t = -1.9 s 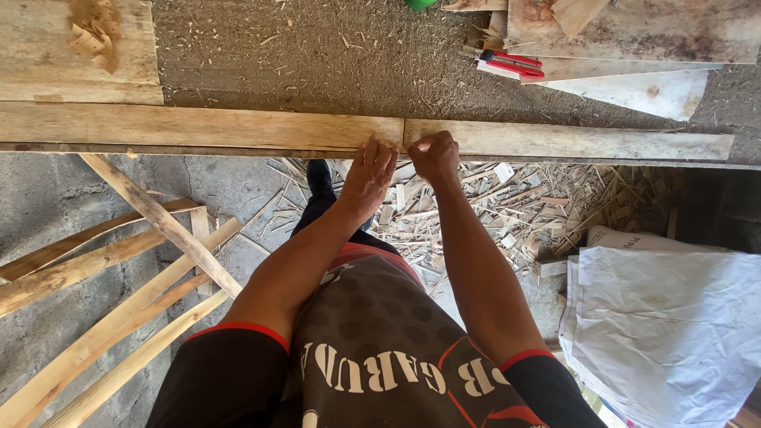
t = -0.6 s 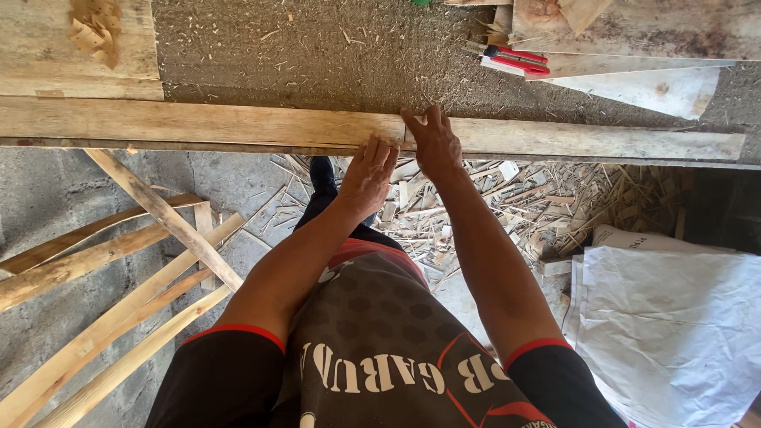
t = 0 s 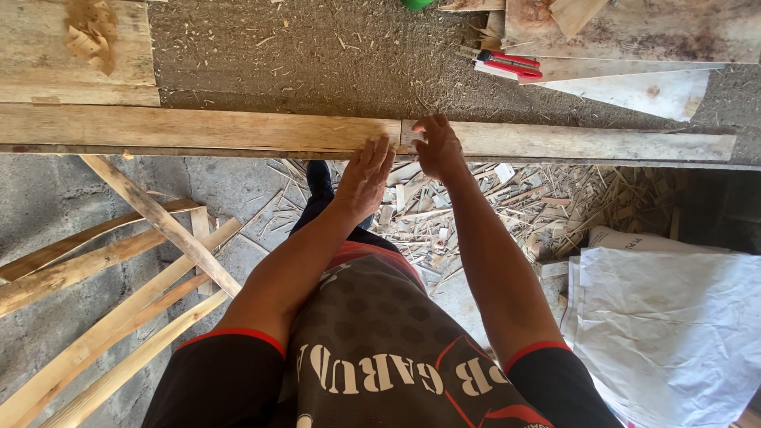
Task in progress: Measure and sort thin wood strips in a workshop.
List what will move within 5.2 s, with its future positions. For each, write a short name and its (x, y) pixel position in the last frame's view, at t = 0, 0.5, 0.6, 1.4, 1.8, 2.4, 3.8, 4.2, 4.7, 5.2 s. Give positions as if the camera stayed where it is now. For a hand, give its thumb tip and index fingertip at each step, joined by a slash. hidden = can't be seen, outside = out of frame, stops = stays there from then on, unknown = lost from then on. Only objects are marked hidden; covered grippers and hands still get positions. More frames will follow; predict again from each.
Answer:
right hand: (416, 141)/(414, 129) (405, 148)/(412, 141) (405, 150)/(413, 141) (411, 144)/(419, 139) (405, 145)/(420, 138) (404, 147)/(418, 142) (401, 147)/(419, 136) (412, 145)/(421, 136) (413, 138)/(426, 118) (402, 144)/(416, 126)

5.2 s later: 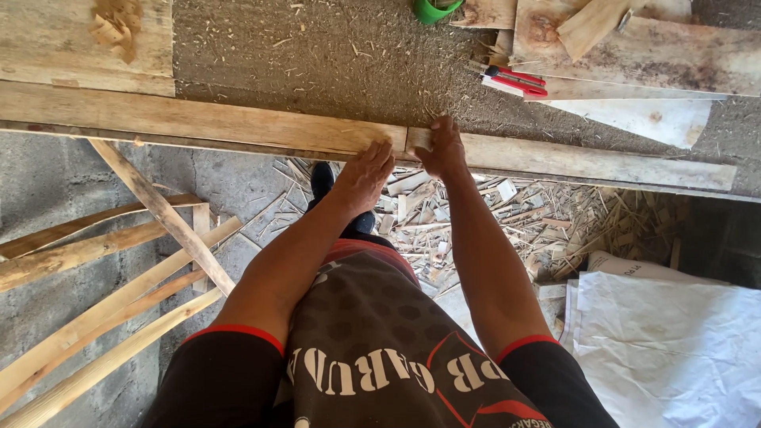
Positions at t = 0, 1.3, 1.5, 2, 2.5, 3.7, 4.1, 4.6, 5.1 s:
small piece of brown paper tape: hidden hidden hidden hidden hidden hidden hidden (341, 64) (416, 25)
left hand: (374, 181)/(392, 151) (379, 179)/(393, 152) (372, 175)/(389, 151) (352, 202)/(355, 169) (193, 170)/(195, 172) (114, 66)/(113, 66) (125, 66)/(129, 67) (336, 42)/(338, 50) (409, 13)/(409, 6)
right hand: (409, 152)/(423, 136) (407, 155)/(431, 125) (408, 159)/(430, 126) (436, 162)/(434, 134) (424, 183)/(431, 161) (415, 154)/(422, 135) (380, 116)/(380, 103) (351, 61)/(351, 55) (424, 32)/(423, 30)

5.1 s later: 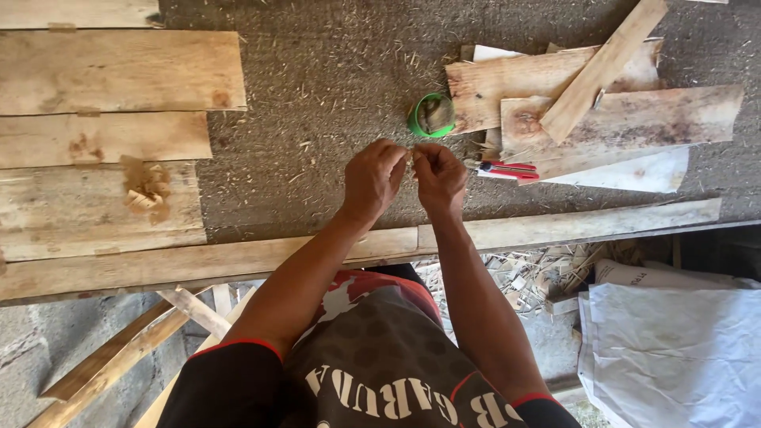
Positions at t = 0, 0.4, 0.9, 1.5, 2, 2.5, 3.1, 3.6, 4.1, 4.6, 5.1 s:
small piece of brown paper tape: (410, 155) (436, 117) (440, 116) (439, 117) (431, 118) (432, 113) (425, 102) (430, 51) outside outside outside
left hand: (404, 155)/(403, 149) (410, 128)/(419, 101) (434, 106)/(405, 103) (421, 103)/(398, 97) (430, 116)/(409, 95) (420, 106)/(408, 95) (417, 102)/(402, 92) (422, 45)/(402, 29) outside outside outside
right hand: (417, 152)/(415, 148) (440, 118)/(453, 112) (434, 113)/(453, 110) (449, 122)/(465, 113) (440, 118)/(456, 105) (442, 108)/(455, 98) (454, 94)/(456, 91) (437, 56)/(434, 63) outside outside outside

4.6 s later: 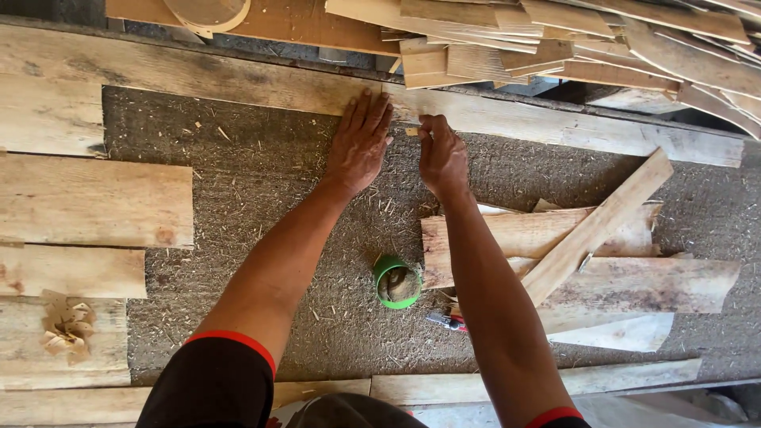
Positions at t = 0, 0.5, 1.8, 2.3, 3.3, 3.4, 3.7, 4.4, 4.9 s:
small piece of brown paper tape: (413, 132) (380, 89) (383, 94) hidden hidden hidden hidden hidden hidden
left hand: (386, 138)/(389, 102) (389, 137)/(386, 101) (388, 135)/(382, 99) (386, 135)/(385, 99) (387, 133)/(377, 96) (387, 133)/(377, 97) (386, 131)/(378, 94) (388, 135)/(365, 75) (387, 132)/(373, 81)
right hand: (429, 126)/(426, 127) (391, 83)/(404, 85) (396, 85)/(428, 95) (380, 87)/(437, 98) (412, 126)/(378, 86) (413, 127)/(380, 85) (402, 124)/(385, 79) (402, 132)/(387, 79) (392, 127)/(385, 75)

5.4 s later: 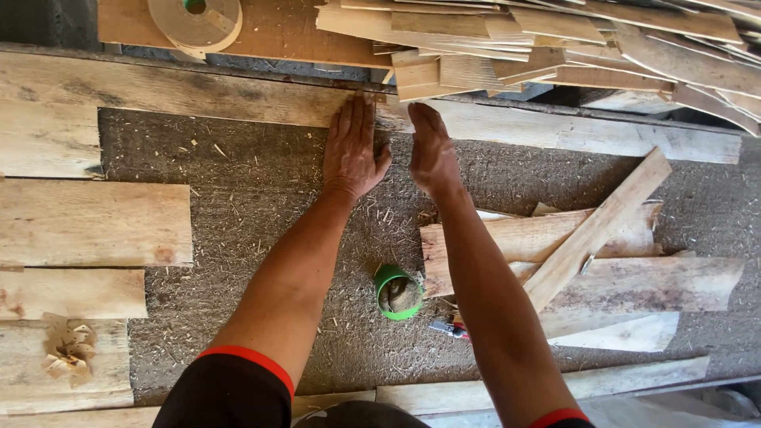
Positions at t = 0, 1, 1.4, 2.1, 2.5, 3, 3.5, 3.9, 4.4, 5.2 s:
short narrow wood strip: (596, 231) (596, 231) (596, 231) (596, 231) (699, 180) (692, 190) (692, 190) (716, 178) (664, 176) (664, 176)
wide dark-stained veneer sheet: (618, 287) (618, 287) (618, 287) (618, 287) (684, 265) (685, 254) (685, 254) (725, 232) (655, 200) (655, 200)
tan veneer sheet with knot: (580, 320) (580, 320) (580, 320) (580, 320) (580, 320) (580, 320) (630, 249) (648, 239) (609, 210) (609, 210)
left hand: (388, 146)/(366, 97) (317, 282)/(312, 281) (336, 353)/(324, 347) (372, 370)/(356, 366) (379, 367)/(364, 358) (384, 355)/(369, 346) (387, 356)/(373, 344) (390, 358)/(376, 345) (390, 361)/(376, 351) (394, 360)/(383, 346)
right hand: (429, 142)/(410, 103) (469, 369)/(472, 367) (494, 316)/(511, 311) (534, 248)/(540, 219) (590, 236)/(606, 210) (553, 302)/(558, 237) (586, 270)/(572, 246) (636, 250)/(629, 252) (553, 285)/(565, 254) (541, 291)/(544, 270)

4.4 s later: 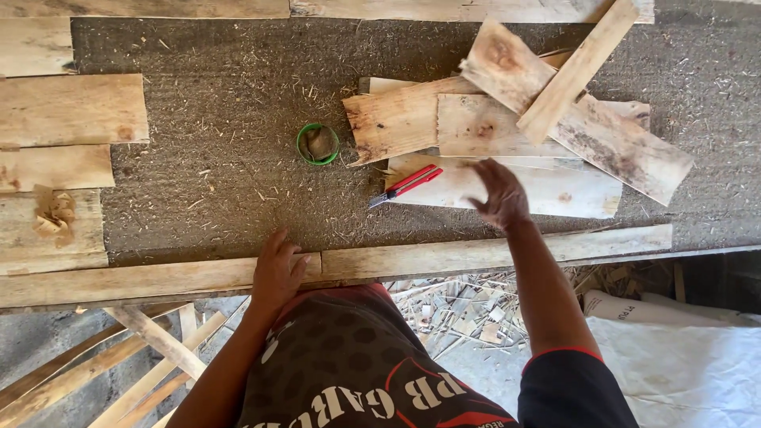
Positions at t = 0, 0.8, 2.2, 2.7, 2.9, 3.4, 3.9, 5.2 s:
green cup with sponge: (317, 144) (317, 144) (317, 144) (317, 144) (317, 144) (317, 144) (302, 150) (325, 189)
red utility knife: (409, 184) (409, 184) (568, 222) (590, 243) (579, 211) (384, 153) (306, 141) (314, 175)
long pale veneer sheet: (504, 185) (504, 185) (542, 195) (569, 190) (558, 160) (280, 170) (141, 185) (131, 157)
left hand: (307, 258)/(296, 251) (312, 259)/(304, 248) (405, 218)/(402, 222) (400, 226)/(404, 220) (397, 249)/(397, 245) (326, 228)/(323, 218) (226, 229)/(220, 222) (228, 214)/(227, 210)
right hand: (467, 192)/(474, 160) (460, 201)/(458, 179) (538, 209)/(545, 213) (566, 232)/(583, 227) (553, 205)/(567, 188) (380, 163)/(382, 143) (305, 153)/(344, 139) (326, 197)/(357, 178)

